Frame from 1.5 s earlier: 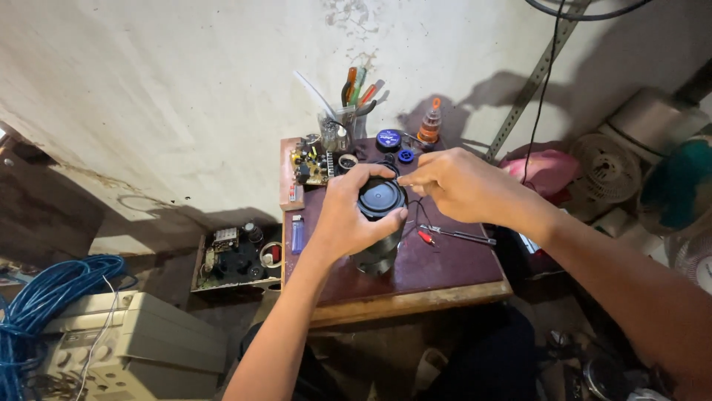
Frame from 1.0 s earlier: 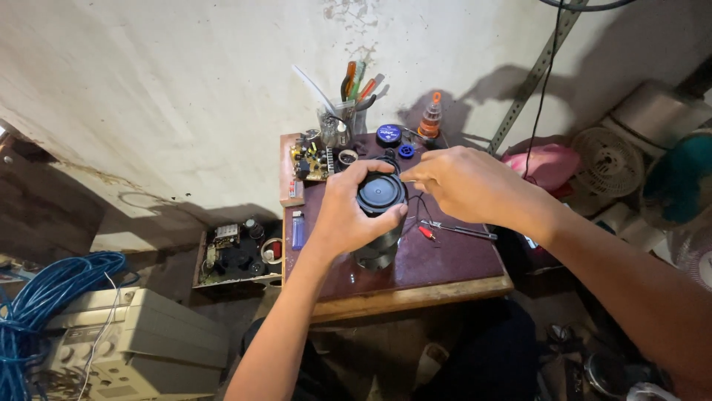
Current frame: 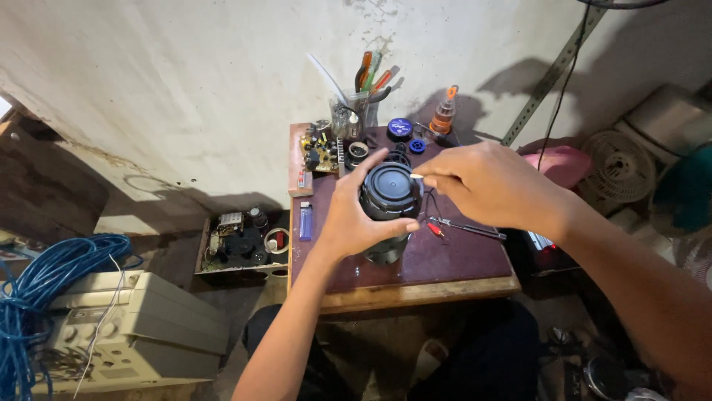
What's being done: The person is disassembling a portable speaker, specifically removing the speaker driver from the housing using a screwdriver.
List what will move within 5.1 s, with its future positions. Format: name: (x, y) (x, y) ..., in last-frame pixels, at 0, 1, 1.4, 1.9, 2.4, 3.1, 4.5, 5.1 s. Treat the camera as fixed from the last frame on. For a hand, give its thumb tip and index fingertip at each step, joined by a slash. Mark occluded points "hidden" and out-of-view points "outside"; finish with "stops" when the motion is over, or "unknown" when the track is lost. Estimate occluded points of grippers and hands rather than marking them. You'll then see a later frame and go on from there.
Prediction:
small flathead screwdriver: (426, 177) (412, 202) (421, 201) (433, 199) (445, 197) (456, 179) (415, 156) (408, 156)
left hand: (415, 232)/(386, 149) (425, 215)/(382, 158) (417, 208)/(381, 161) (411, 204)/(379, 158) (428, 214)/(382, 158) (423, 224)/(381, 157) (441, 227)/(384, 161) (430, 225)/(388, 163)
right hand: (427, 178)/(419, 179) (429, 198)/(428, 212) (432, 211)/(430, 215) (430, 202)/(404, 204) (419, 201)/(421, 198) (427, 195)/(422, 190) (400, 163)/(404, 173) (403, 152)/(401, 164)

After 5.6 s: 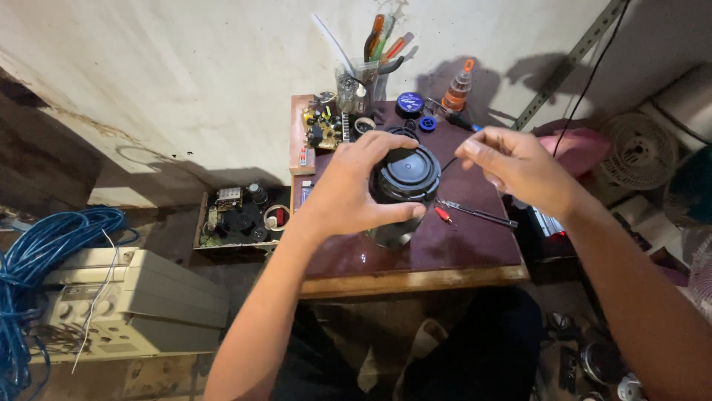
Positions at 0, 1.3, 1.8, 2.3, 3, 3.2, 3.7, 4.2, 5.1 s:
small flathead screwdriver: (469, 149) (487, 164) (446, 172) (440, 172) (432, 174) (433, 174) hidden hidden hidden
left hand: (415, 215)/(417, 142) (420, 204)/(428, 119) (418, 197)/(419, 107) (419, 189)/(419, 103) (416, 189)/(413, 102) (414, 192)/(412, 99) (422, 193)/(410, 97) stops
right hand: (465, 142)/(458, 156) (461, 173)/(455, 160) (440, 173)/(439, 176) (447, 169)/(432, 172) (461, 154)/(434, 174) (460, 156)/(433, 174) (462, 161)/(432, 174) (451, 161)/(432, 174) (440, 165)/(430, 172)

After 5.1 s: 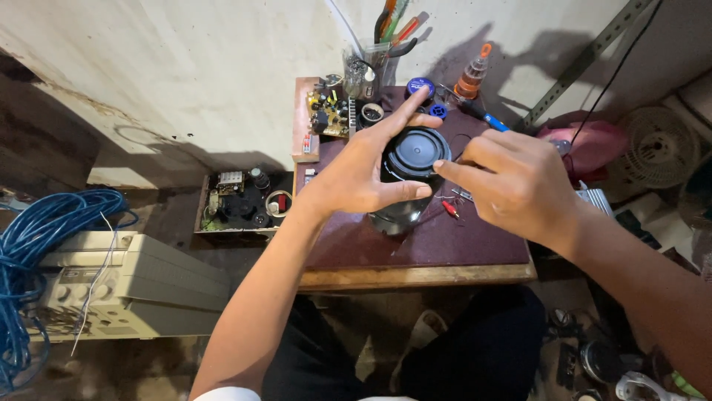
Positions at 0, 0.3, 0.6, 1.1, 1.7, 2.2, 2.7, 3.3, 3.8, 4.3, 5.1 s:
small flathead screwdriver: hidden hidden (450, 169) (469, 144) (465, 138) hidden hidden hidden (487, 131) (457, 165) (447, 168)
right hand: (453, 159)/(441, 167) (463, 157)/(444, 168) (453, 168)/(442, 165) (435, 175)/(440, 161) (432, 164)/(433, 161) (433, 162)/(430, 163) (434, 162)/(432, 163) (452, 152)/(444, 168) (473, 137)/(478, 132) (461, 164)/(462, 164) (467, 160)/(452, 167)

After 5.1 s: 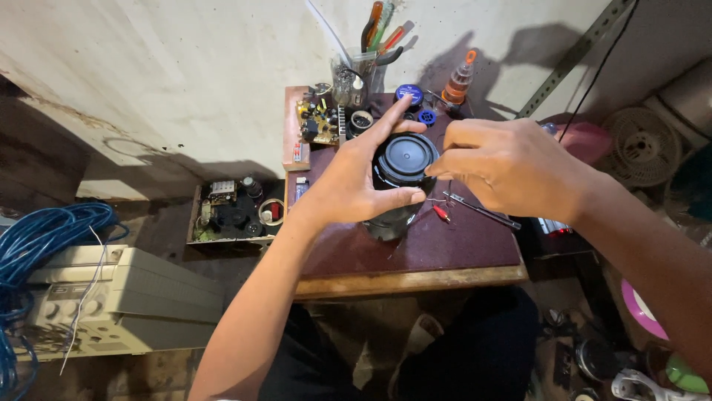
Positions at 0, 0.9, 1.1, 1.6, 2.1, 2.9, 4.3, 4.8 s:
black cylindrical portable speaker: (400, 180) (399, 179) (398, 181) (399, 180) (400, 182) (400, 183) (401, 179) (404, 201)
small flathead screwdriver: (434, 175) hidden hidden hidden (476, 164) (435, 178) (488, 152) (451, 174)
left hand: (426, 197)/(409, 92) (425, 199)/(407, 95) (426, 199)/(409, 96) (425, 199)/(409, 93) (423, 201)/(407, 93) (425, 201)/(407, 95) (418, 197)/(381, 90) (421, 244)/(382, 125)
right hand: (453, 166)/(439, 174) (441, 165)/(429, 170) (436, 169)/(428, 170) (442, 163)/(430, 173) (440, 170)/(439, 165) (439, 170)/(434, 176) (468, 155)/(453, 146) (468, 173)/(443, 170)

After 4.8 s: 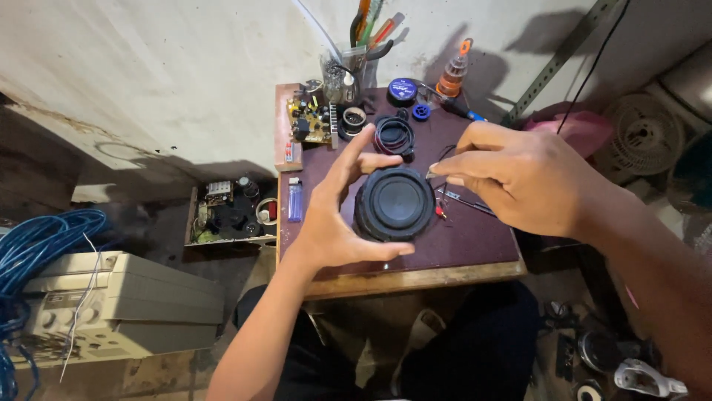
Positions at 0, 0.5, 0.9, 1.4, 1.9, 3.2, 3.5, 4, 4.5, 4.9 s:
black cylindrical portable speaker: (394, 205) (401, 217) (414, 221) (400, 214) (394, 206) (396, 196) (397, 196) (398, 197) (394, 190) (384, 183)
small flathead screwdriver: (443, 175) (439, 179) (446, 184) (450, 187) (444, 212) (448, 190) (448, 190) (447, 190) hidden hidden
left hand: (412, 249)/(368, 126) (424, 265)/(381, 142) (437, 268)/(397, 146) (422, 258)/(371, 137) (420, 244)/(363, 129) (430, 228)/(364, 130) (430, 230)/(366, 130) (434, 228)/(370, 133) (431, 212)/(366, 131) (426, 200)/(351, 126)
right hand: (460, 173)/(434, 171) (456, 180)/(432, 174) (461, 182)/(439, 179) (468, 189)/(446, 182) (460, 217)/(444, 210) (466, 192)/(452, 186) (471, 189)/(451, 189) (480, 187)/(455, 193) (479, 187)/(465, 185) (452, 173)/(428, 159)

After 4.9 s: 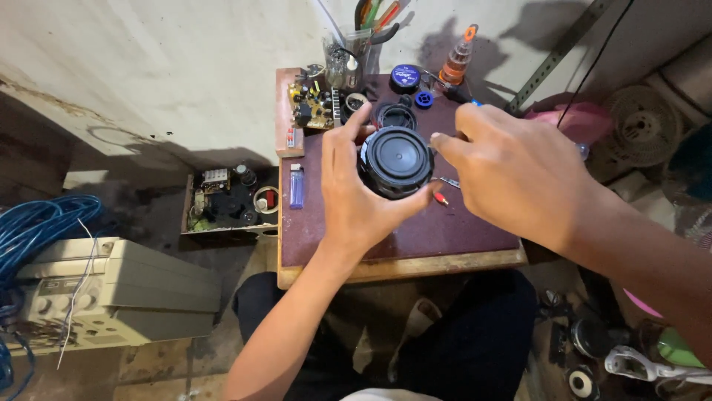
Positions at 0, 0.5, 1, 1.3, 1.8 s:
black cylindrical portable speaker: (395, 165) (390, 165) (385, 164) (386, 164) (375, 177)
left hand: (438, 182)/(364, 105) (430, 168)/(369, 120) (423, 165)/(365, 122) (422, 176)/(369, 119) (334, 170)/(309, 131)
right hand: (463, 156)/(439, 142) (447, 161)/(425, 133) (443, 161)/(419, 124) (442, 127)/(423, 112) (438, 129)/(435, 123)

